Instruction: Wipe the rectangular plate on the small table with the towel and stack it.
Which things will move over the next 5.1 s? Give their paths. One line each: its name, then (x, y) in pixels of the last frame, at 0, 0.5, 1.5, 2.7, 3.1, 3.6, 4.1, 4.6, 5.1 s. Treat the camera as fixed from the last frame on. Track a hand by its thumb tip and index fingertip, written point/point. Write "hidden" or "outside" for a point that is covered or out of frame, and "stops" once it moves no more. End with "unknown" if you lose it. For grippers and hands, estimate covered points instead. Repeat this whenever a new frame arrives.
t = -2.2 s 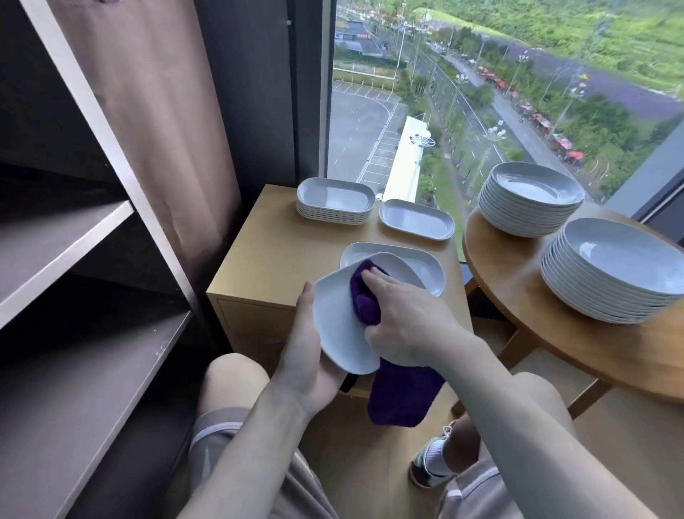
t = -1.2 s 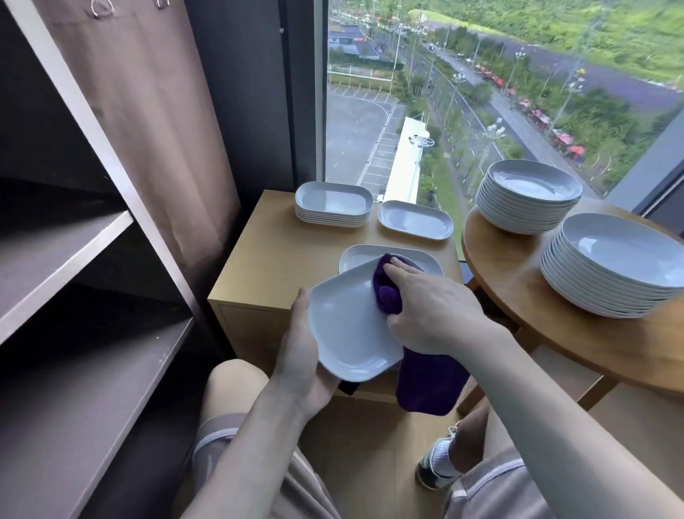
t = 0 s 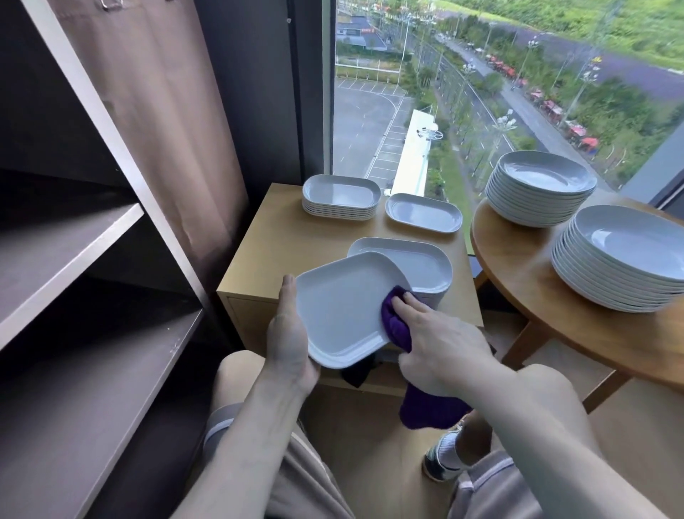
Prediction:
purple towel: (421, 398) (372, 440) (374, 439) (373, 449) (384, 376) (426, 411) (464, 376) (472, 345) (474, 331)
white rectangular plate: (351, 308) (366, 310) (359, 306) (353, 310) (343, 313) (363, 315) (391, 279) (400, 259) (403, 255)
left hand: (292, 277)/(328, 284) (312, 285)/(354, 295) (303, 281)/(345, 290) (295, 282)/(324, 289) (295, 281)/(327, 291) (304, 275)/(333, 287) (353, 290)/(352, 280) (362, 266)/(346, 254) (363, 255)/(355, 242)
right hand: (399, 344)/(391, 287) (341, 379)/(315, 320) (338, 377)/(311, 322) (334, 375)/(329, 354) (363, 321)/(352, 289) (406, 353)/(393, 322) (461, 324)/(442, 283) (477, 301)/(461, 266) (485, 297)/(471, 261)

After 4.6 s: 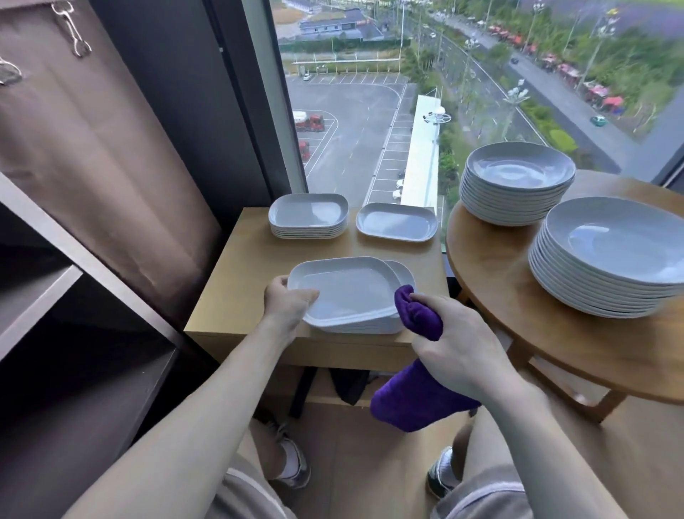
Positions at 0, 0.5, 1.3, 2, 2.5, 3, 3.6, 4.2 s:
purple towel: (415, 385) (421, 366) (444, 296) (472, 308) (429, 349) (322, 346) (299, 350) (234, 398)
white rectangular plate: (344, 291) (353, 281) (364, 284) stops
white rectangular plate: (397, 223) (397, 223) (396, 221) (393, 223) (343, 253) (303, 334) (290, 338) (272, 321)
left hand: (317, 297)/(301, 285) (321, 282)/(313, 269) (366, 229)/(363, 232) (370, 231)/(371, 222) (320, 296)/(337, 267) (264, 339)/(296, 320) (247, 352)/(276, 328) (192, 329)/(259, 323)
right hand: (417, 336)/(404, 295) (430, 328)/(418, 286) (450, 257)/(436, 228) (473, 270)/(467, 236) (443, 302)/(425, 251) (318, 361)/(322, 298) (303, 376)/(294, 314) (256, 426)/(223, 391)

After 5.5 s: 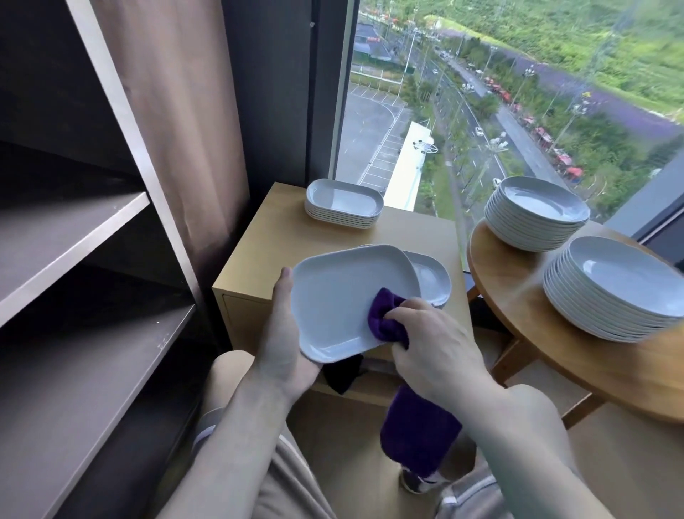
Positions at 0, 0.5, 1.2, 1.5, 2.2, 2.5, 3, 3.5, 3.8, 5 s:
purple towel: (415, 415) (401, 399) (433, 394) (395, 291) (406, 412) (431, 371) (338, 320) (425, 423) (412, 304) (410, 321)
white rectangular plate: (354, 302) (383, 317) (365, 307) (376, 316) (353, 304) (368, 316) (398, 320) (359, 308) (384, 332) (388, 339)
left hand: (293, 270)/(339, 271) (330, 282)/(370, 287) (301, 281)/(341, 279) (318, 285)/(362, 285) (286, 281)/(324, 278) (306, 279)/(342, 285) (323, 293)/(362, 299) (289, 277)/(330, 278) (325, 290)/(363, 301) (323, 292)/(353, 304)
right hand: (394, 340)/(378, 316) (372, 312)/(361, 288) (420, 329)/(404, 304) (400, 304)/(380, 272) (387, 350)/(359, 329) (422, 316)/(405, 300) (348, 349)/(330, 321) (407, 351)/(388, 328) (422, 326)/(405, 301) (423, 333)/(404, 308)

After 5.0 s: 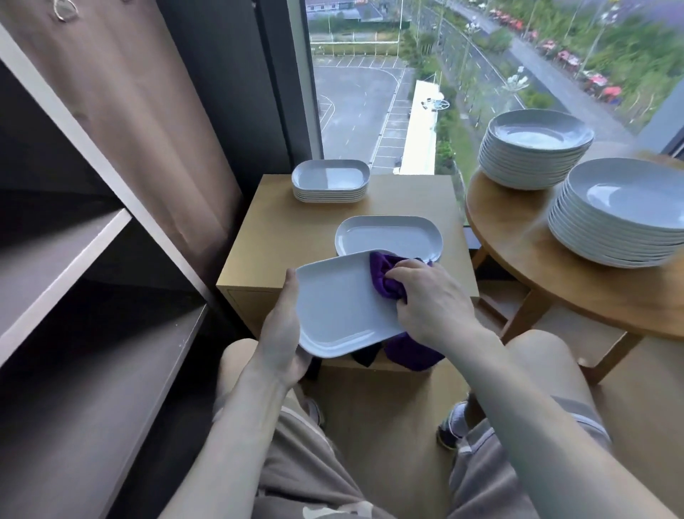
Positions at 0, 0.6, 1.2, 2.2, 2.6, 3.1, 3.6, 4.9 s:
purple towel: (391, 284) (443, 311) (464, 312) (428, 288) (417, 241) (400, 241) (414, 251) (328, 287)
white rectangular plate: (354, 303) (389, 251) (387, 224) (390, 229) stops
white rectangular plate: (330, 175) (330, 175) (330, 175) (330, 175) (330, 175) (330, 177) (324, 186) (356, 283)
left hand: (295, 270)/(331, 277) (347, 275)/(349, 261) (349, 242)/(339, 225) (357, 233)/(334, 230) (320, 184)/(315, 197) (312, 193)/(314, 193) (304, 188)/(307, 181) (291, 254)/(342, 262)
right hand: (405, 293)/(385, 272) (452, 266)/(438, 232) (466, 268)/(453, 237) (427, 241)/(409, 218) (414, 201)/(391, 184) (407, 210)/(384, 192) (422, 220)/(398, 193) (329, 305)/(308, 270)

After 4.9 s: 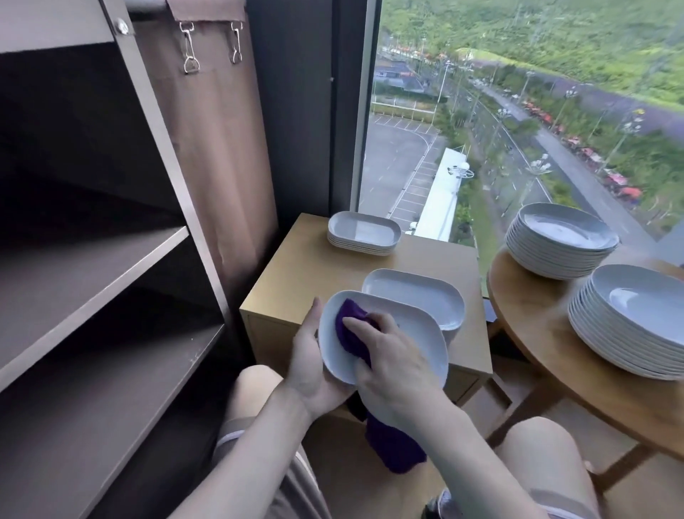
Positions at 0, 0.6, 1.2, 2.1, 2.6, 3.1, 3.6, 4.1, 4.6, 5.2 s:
purple towel: (358, 340) (430, 439) (367, 442) (374, 380) (334, 370) (443, 413) (365, 434) (399, 444) (370, 313) (364, 363)
white rectangular plate: (383, 340) (350, 328) (381, 340) (367, 320) (352, 309) (368, 330) (378, 327) (343, 316) (367, 324) (348, 320)
left hand: (328, 301)/(372, 317) (299, 301)/(335, 299) (324, 316)/(360, 320) (342, 306)/(370, 312) (291, 297)/(347, 310) (313, 297)/(352, 301) (328, 308)/(364, 318) (285, 295)/(325, 294) (316, 300)/(359, 305) (288, 299)/(334, 300)
right hand: (357, 358)/(341, 320) (413, 371)/(388, 349) (342, 374)/(323, 319) (378, 346)/(358, 300) (349, 388)/(309, 345) (429, 352)/(407, 333) (343, 358)/(324, 313) (382, 368)/(360, 343) (377, 331)/(360, 293) (377, 373)/(356, 348)

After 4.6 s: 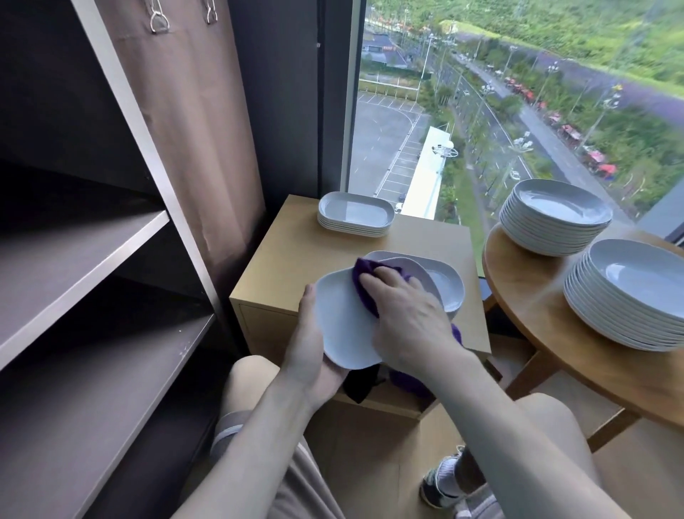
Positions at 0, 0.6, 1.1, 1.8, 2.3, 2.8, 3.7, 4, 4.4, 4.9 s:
purple towel: (372, 297) (367, 349) (357, 339) (456, 328) (480, 378) (461, 370) (424, 329) (428, 347) (426, 275) (436, 330)
white rectangular plate: (372, 310) (351, 307) (385, 329) (431, 300) (431, 267) (429, 273) (486, 261) stops
left hand: (313, 286)/(359, 289) (284, 286)/(332, 284) (313, 298)/(362, 306) (342, 264)/(380, 274) (365, 233)/(381, 256) (372, 254)/(366, 254) (428, 276)/(429, 288) (424, 262)/(435, 273) (398, 240)/(407, 247) (392, 246)/(377, 262)
right hand: (380, 316)/(360, 277) (382, 359)/(358, 334) (372, 364)/(346, 325) (468, 339)/(447, 304) (487, 326)/(475, 282) (480, 341)/(463, 290) (467, 311)/(458, 272) (442, 316)/(465, 270) (434, 330)/(435, 326) (447, 288)/(430, 305)

